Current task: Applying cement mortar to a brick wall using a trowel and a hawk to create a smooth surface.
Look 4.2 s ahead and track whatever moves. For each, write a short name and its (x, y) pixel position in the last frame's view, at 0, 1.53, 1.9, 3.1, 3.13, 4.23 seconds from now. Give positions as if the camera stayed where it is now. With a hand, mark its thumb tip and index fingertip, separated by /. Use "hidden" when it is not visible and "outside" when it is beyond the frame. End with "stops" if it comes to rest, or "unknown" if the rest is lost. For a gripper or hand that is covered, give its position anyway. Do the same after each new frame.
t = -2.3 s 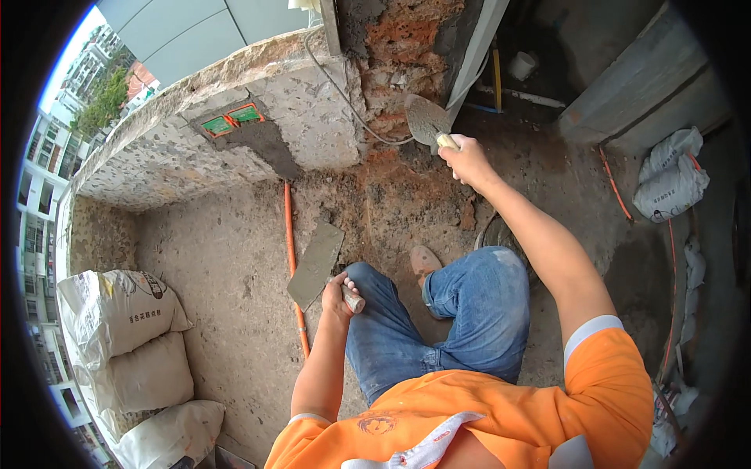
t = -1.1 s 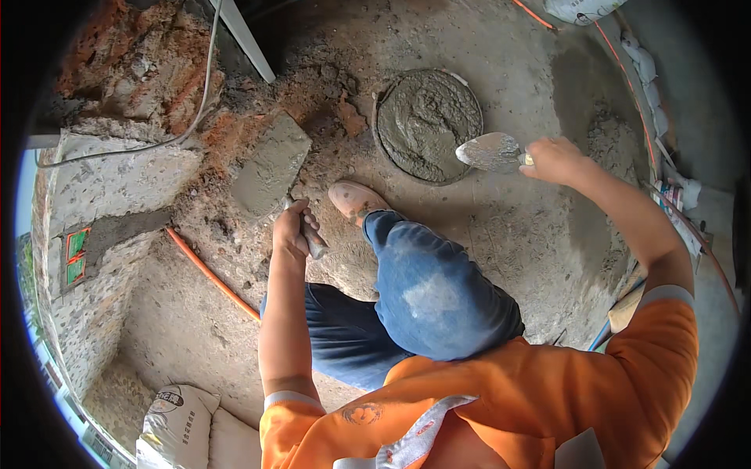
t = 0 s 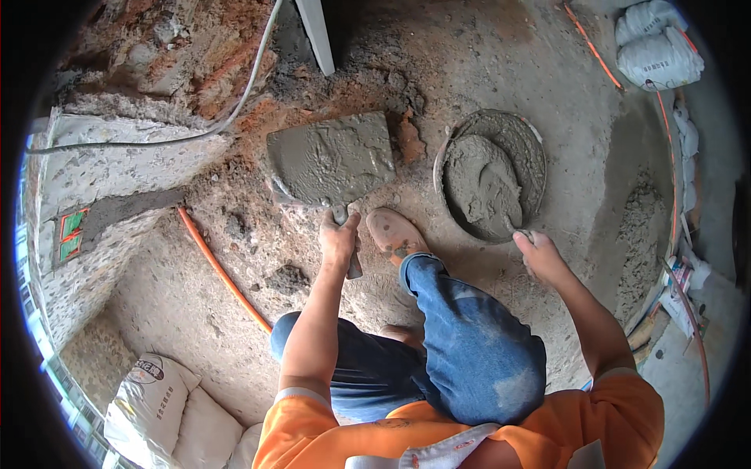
pointed trowel with wooden handle: (502, 211) (497, 196) (484, 183) (387, 149) (385, 152) (343, 73)
rectangular plastering hawk: (332, 161) (353, 162) (367, 158) (343, 166) (340, 167) (317, 191)
left hand: (358, 214)/(349, 215) (377, 225)/(366, 223) (380, 217)/(372, 218) (351, 227)/(337, 226) (350, 230)/(335, 227) (345, 235)/(338, 238)
right hand: (523, 234)/(529, 251) (493, 222)/(497, 234) (483, 216)/(490, 214) (421, 163)/(429, 141) (421, 162)/(429, 138) (371, 83)/(389, 72)

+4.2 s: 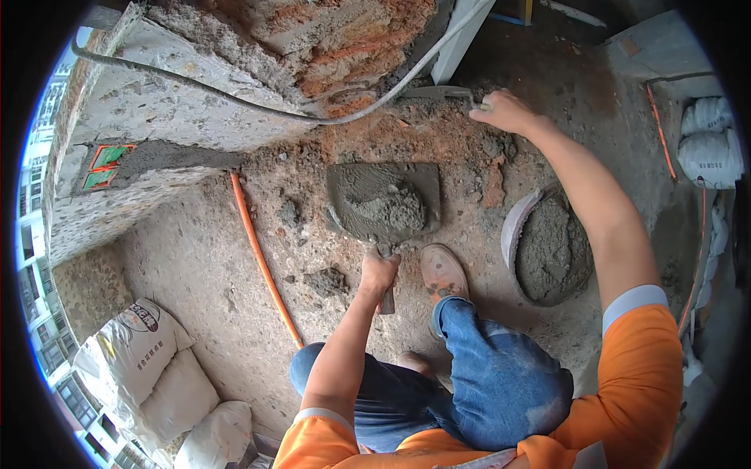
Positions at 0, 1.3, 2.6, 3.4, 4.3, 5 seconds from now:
pointed trowel with wooden handle: (446, 94) (460, 173) (492, 98) (431, 96) (470, 114) (458, 141)
rectangular plastering hawk: (383, 203) (389, 170) (383, 202) (385, 201) (390, 168) (398, 161)
left hand: (399, 256)/(390, 256) (420, 230)/(412, 231) (401, 256)/(394, 256) (402, 254)/(394, 255) (416, 222)/(411, 224) (422, 215)/(416, 219)
right hand: (473, 115)/(489, 109) (466, 215)/(479, 222) (508, 135)/(521, 141) (458, 117)/(470, 109) (494, 144)/(505, 141) (489, 189)/(493, 185)

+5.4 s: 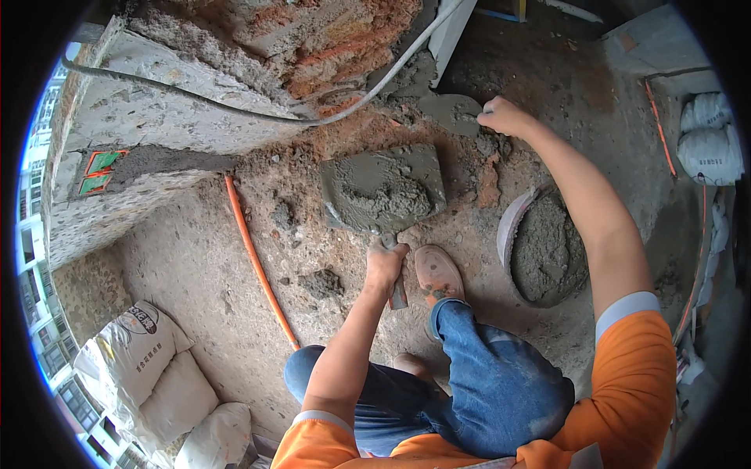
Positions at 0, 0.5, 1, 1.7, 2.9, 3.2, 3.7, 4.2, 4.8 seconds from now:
pointed trowel with wooden handle: (455, 114) (473, 102) (466, 91) (423, 113) (363, 173) (512, 174) (423, 185) (416, 209) (464, 191)
rectangular plastering hawk: (383, 190) (392, 178) (383, 177) (380, 163) (281, 224) (279, 226) (281, 224) (271, 229) (286, 215)
left hand: (405, 246)/(398, 245) (414, 235)/(408, 235) (405, 233)/(400, 234) (401, 219)/(395, 223) (331, 249)/(332, 254) (331, 252)/(331, 257) (332, 254)/(332, 259) (324, 257)/(325, 262) (338, 248)/(337, 252)
right hand: (479, 120)/(486, 121) (500, 134)/(504, 120) (498, 116)/(499, 104) (455, 132)/(454, 120) (366, 181)/(374, 189) (489, 161)/(487, 173) (424, 199)/(426, 210) (423, 222)/(426, 234) (447, 204)/(445, 212)

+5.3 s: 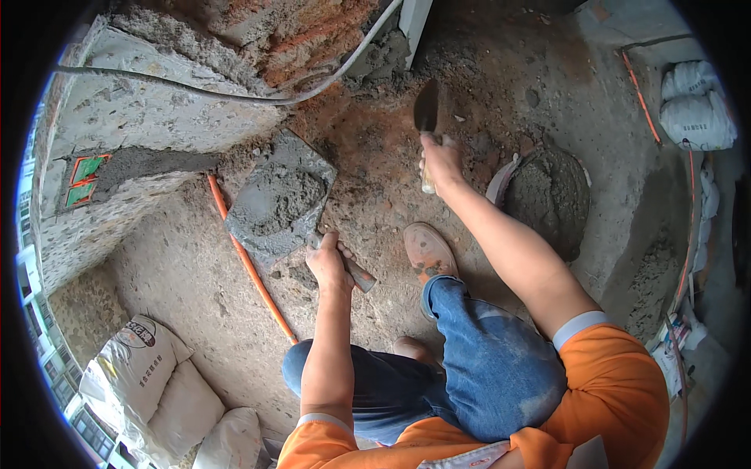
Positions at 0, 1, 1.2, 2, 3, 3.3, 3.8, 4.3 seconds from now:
pointed trowel with wooden handle: (426, 120) (460, 196) (442, 219) (468, 86) (500, 109) (486, 121) (511, 129) (555, 237)
rectangular plastering hawk: (280, 199) (325, 173) (316, 178) (285, 199) (295, 189) (295, 187) (328, 175) (404, 167)
left hand: (332, 229)/(334, 234) (369, 220)/(366, 224) (360, 226)/(357, 229) (331, 230)/(333, 235) (342, 227)/(341, 233) (344, 227)/(344, 234) (363, 230)/(358, 235) (409, 237)/(402, 240)
right hand: (422, 133)/(424, 144) (453, 220)/(451, 226) (430, 247)/(427, 249) (458, 70)/(456, 72) (473, 84)/(471, 86) (449, 95)/(446, 100) (489, 188)/(485, 173) (547, 261)/(548, 261)

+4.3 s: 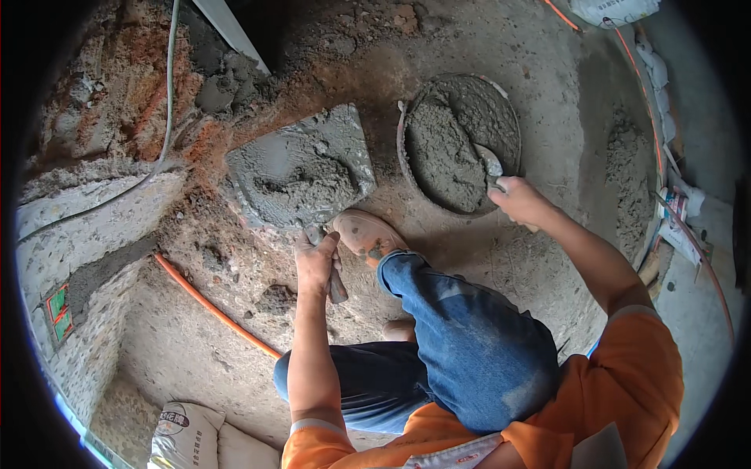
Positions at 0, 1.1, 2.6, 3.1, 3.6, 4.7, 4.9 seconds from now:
pointed trowel with wooden handle: (490, 166) (406, 119) (272, 81) (304, 26) (248, 21) (219, 80) (193, 90)
rectangular plastering hawk: (300, 171) (315, 153) (262, 165) (278, 178) (281, 183) stops
left hand: (335, 234)/(329, 240) (349, 216)/(341, 213) (310, 209)/(307, 212) (319, 226)/(313, 228) (324, 229)/(317, 231) stops
right hand: (491, 195)/(495, 193) (424, 197)/(431, 165) (308, 73)/(302, 56) (333, 52)/(340, 31) (295, 28)/(298, 15) (262, 62)/(265, 60) (237, 63)/(239, 62)

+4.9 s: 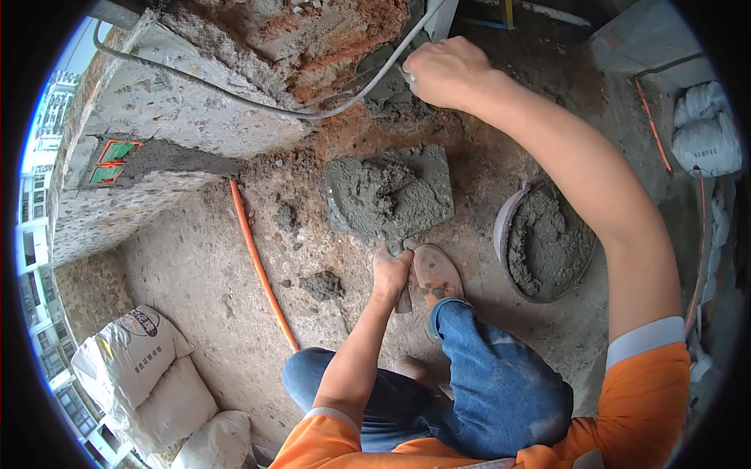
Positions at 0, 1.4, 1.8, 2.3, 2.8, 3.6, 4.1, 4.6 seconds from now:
pointed trowel with wooden handle: (381, 70) (436, 192) (448, 194) (464, 169) (472, 157) (414, 114) (418, 41) (431, 58)
rectangular plastering hawk: (388, 193) (404, 191) (415, 186) (401, 161) (390, 192) (399, 180) stops
grey electrical cable: (311, 116) (311, 116) (311, 116) (311, 116) (311, 116) (315, 195) (313, 197) (318, 152)
left hand: (408, 253)/(402, 249) (428, 248)/(415, 235) (426, 251)/(414, 247) (409, 235)/(397, 228) (408, 241)/(400, 243) (300, 195)/(306, 169) (299, 192)/(305, 170) (312, 158)/(310, 144)
right hand: (431, 76)/(430, 75) (469, 212)/(472, 196) (490, 212)/(495, 195) (504, 197)/(511, 181) (515, 161)/(519, 150) (442, 133)/(442, 119) (444, 82)/(434, 75) (458, 95)/(458, 84)

